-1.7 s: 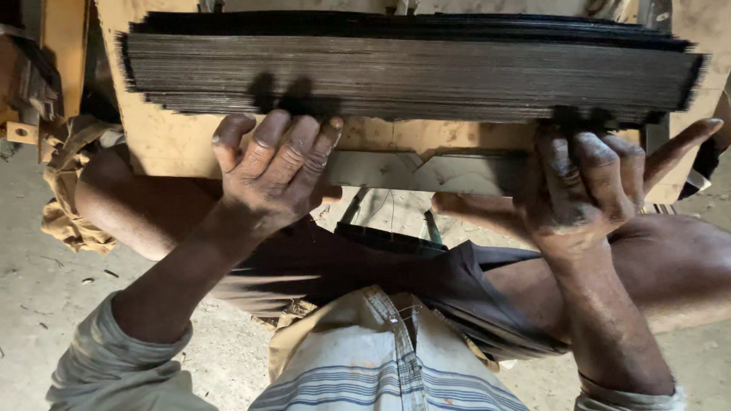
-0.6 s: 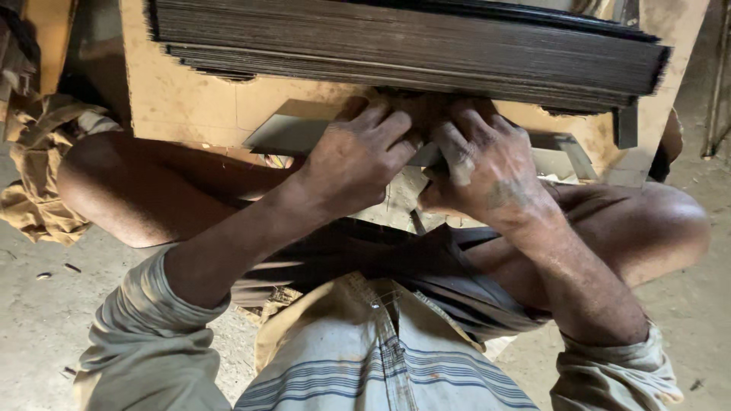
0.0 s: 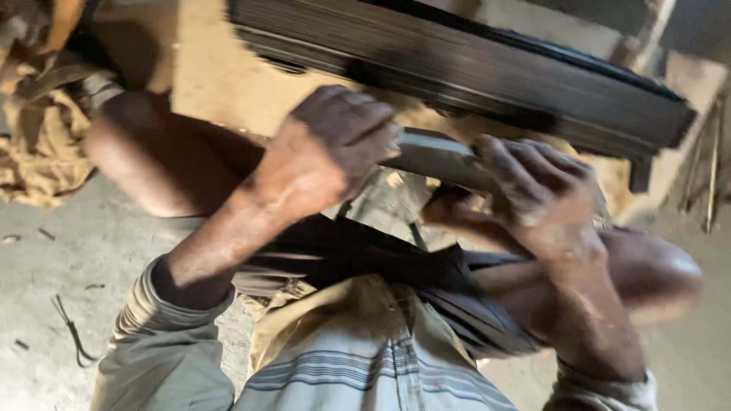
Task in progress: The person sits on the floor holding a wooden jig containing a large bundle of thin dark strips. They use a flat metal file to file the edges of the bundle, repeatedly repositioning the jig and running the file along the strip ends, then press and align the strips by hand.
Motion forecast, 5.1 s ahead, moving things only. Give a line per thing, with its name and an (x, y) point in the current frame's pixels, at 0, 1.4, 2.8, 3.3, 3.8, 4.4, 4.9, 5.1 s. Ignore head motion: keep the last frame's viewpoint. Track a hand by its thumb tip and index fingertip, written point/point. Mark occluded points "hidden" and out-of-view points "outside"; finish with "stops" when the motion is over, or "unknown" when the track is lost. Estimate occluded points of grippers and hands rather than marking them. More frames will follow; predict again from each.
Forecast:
thin notched metal strip: (436, 158) (289, 97) (274, 55) (271, 51) (265, 48) (345, 73) (428, 113) (426, 109)
left hand: (377, 155)/(392, 124) (275, 108)/(244, 70) (258, 107)/outside (228, 105)/outside (226, 70)/outside (237, 59)/(206, 27) (226, 62)/(194, 50) (236, 71)/(171, 39)
right hand: (465, 205)/(489, 149) (319, 105)/(315, 100) (327, 36)/(335, 31) (315, 53)/(334, 36) (312, 47)/(316, 30) (441, 125)/(441, 117) (479, 140)/(506, 132) (460, 156)/(508, 137)

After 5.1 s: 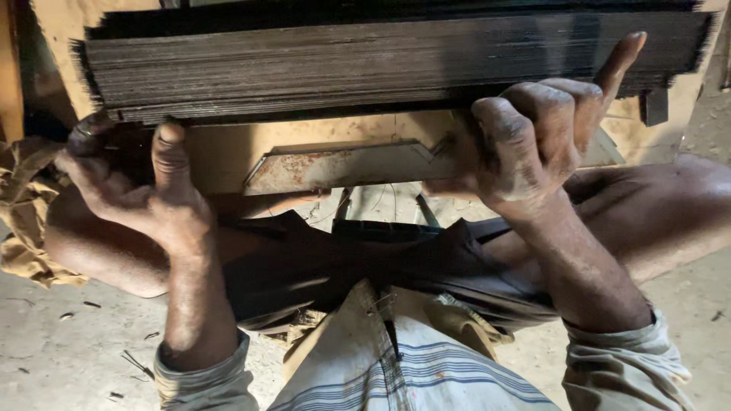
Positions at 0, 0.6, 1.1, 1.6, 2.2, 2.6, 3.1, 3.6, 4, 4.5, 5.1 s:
thin notched metal strip: (383, 111) (390, 105) (394, 101) (396, 99) hidden hidden hidden hidden hidden hidden hidden
thin notched metal strip: (429, 164) (429, 164) (429, 164) (429, 164) (429, 164) (429, 164) (429, 151) (420, 159) (424, 155) (538, 115) (561, 119)
left hand: (170, 137)/(90, 129) (171, 126)/(103, 117) (240, 142)/(222, 115) (264, 140)/(264, 123) (279, 150)/(264, 120) (367, 190)/(365, 151) (402, 177)/(424, 146) (384, 171)/(403, 148) (360, 179)/(377, 136) (574, 117)/(593, 101) (601, 105)/(619, 82)
right hand: (438, 145)/(486, 110) (419, 116)/(458, 106) (430, 189)/(480, 100) (437, 184)/(493, 110) (445, 188)/(507, 122) (452, 198)/(460, 147) (456, 187)/(449, 137) (464, 191)/(460, 149) (570, 165)/(595, 155) (604, 128)/(635, 114) (591, 137)/(622, 108)

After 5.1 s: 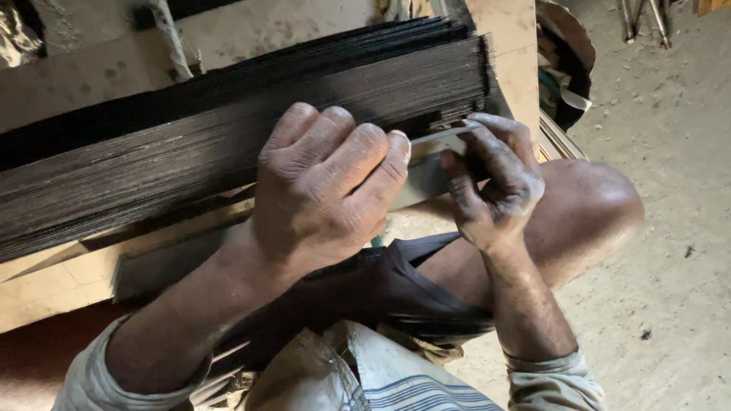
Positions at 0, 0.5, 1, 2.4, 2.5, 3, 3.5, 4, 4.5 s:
thin notched metal strip: (420, 146) (436, 140) (447, 138) (413, 149) (417, 148) (350, 166) (283, 186) (249, 182) (259, 174)
left hand: (396, 161)/(400, 139) (412, 160)/(425, 131) (422, 148)/(442, 126) (377, 163)/(404, 141) (378, 155)/(407, 133) (292, 186)/(310, 167) (193, 218)/(199, 213) (167, 224)/(167, 215) (185, 220)/(185, 213)
right hand: (452, 158)/(468, 127) (463, 154)/(464, 122) (463, 158)/(466, 127) (443, 199)/(450, 165) (446, 202)/(451, 164) (449, 208)/(460, 189) (394, 213)/(435, 162) (413, 167)/(408, 151) (437, 147)/(415, 145)

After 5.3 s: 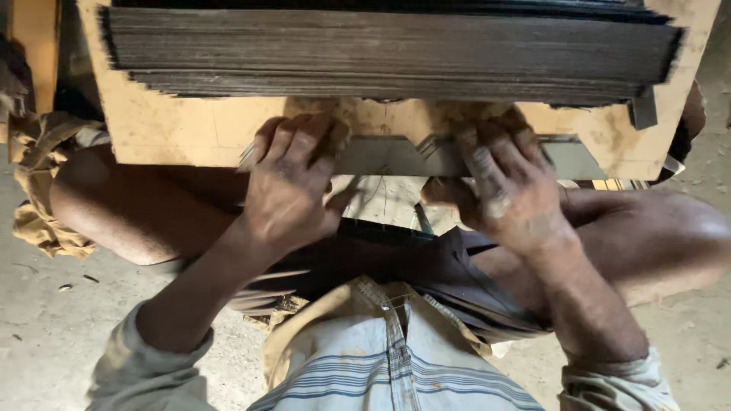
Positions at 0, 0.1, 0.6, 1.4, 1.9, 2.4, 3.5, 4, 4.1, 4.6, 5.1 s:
thin notched metal strips: (420, 159) (419, 156) (417, 160) (411, 205) (403, 191) (406, 184) (412, 170) (415, 177) (415, 178) (414, 175) (396, 232)
left hand: (354, 181)/(346, 134) (335, 184)/(337, 143) (330, 167)/(345, 138) (323, 169)/(324, 208) (326, 176)/(337, 173) (335, 172)/(340, 148) (383, 188)/(404, 165) (387, 187)/(397, 162) (390, 184)/(395, 159) (387, 183)/(390, 167) (368, 234)/(374, 225)
right hand: (426, 192)/(458, 139) (424, 199)/(453, 144) (429, 195)/(460, 140) (443, 202)/(447, 220) (439, 200)/(426, 198) (425, 187)/(434, 188) (426, 190)/(421, 182) (429, 195)/(426, 182) (426, 191)/(422, 177) (423, 188)/(422, 179) (414, 247)/(402, 239)

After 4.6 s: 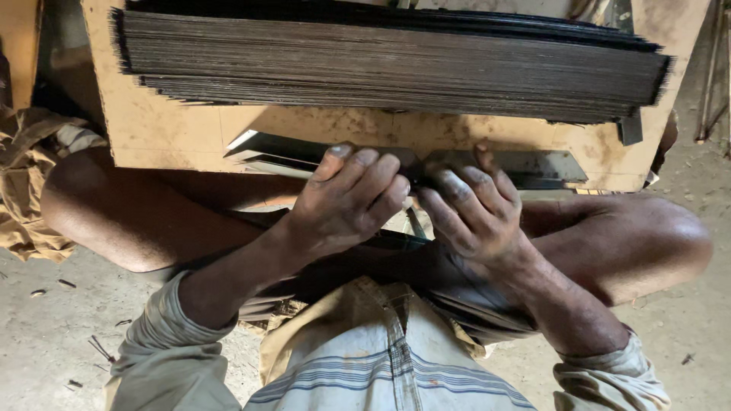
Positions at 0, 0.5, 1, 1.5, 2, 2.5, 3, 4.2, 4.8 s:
thin notched metal strips: (413, 183) (397, 236) (399, 175) (393, 197) (395, 217) (389, 191) (358, 269) (334, 213) (330, 140)
left hand: (393, 192)/(398, 178) (375, 241)/(383, 233) (362, 184)/(382, 152) (362, 208)/(369, 201) (351, 217)/(356, 222) (356, 190)/(357, 177) (169, 254)/(97, 219) (217, 195)/(213, 160) (225, 157)/(214, 131)
right hand: (426, 197)/(427, 189) (418, 254)/(408, 246) (423, 197)/(413, 168) (425, 226)/(421, 221) (435, 254)/(423, 242) (427, 212)/(424, 203) (383, 299)/(367, 254) (388, 251)/(377, 205) (416, 145)/(396, 113)

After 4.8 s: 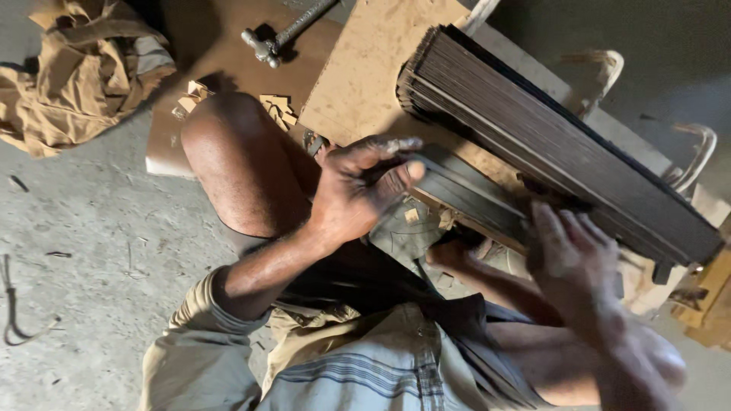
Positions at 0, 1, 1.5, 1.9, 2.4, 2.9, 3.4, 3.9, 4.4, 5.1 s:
thin notched metal strips: (491, 200) (446, 149) (450, 140) (458, 134) (459, 126) (454, 117) (443, 114) (450, 112) (444, 108) (497, 183)
left hand: (415, 175)/(413, 149) (401, 132)/(371, 59) (414, 129)/(383, 55) (423, 109)/(380, 44) (415, 121)/(377, 63) (414, 132)/(387, 82) (412, 131)/(389, 82) (405, 128)/(373, 87) (408, 116)/(373, 49) (374, 112)/(347, 96)
right hand: (535, 230)/(536, 201) (443, 173)/(456, 167) (444, 179)/(454, 175) (449, 176)/(462, 173) (481, 144)/(484, 142) (465, 128)/(477, 127) (451, 116)/(460, 120) (463, 120)/(472, 122) (464, 138)/(468, 132) (506, 235)/(581, 235)

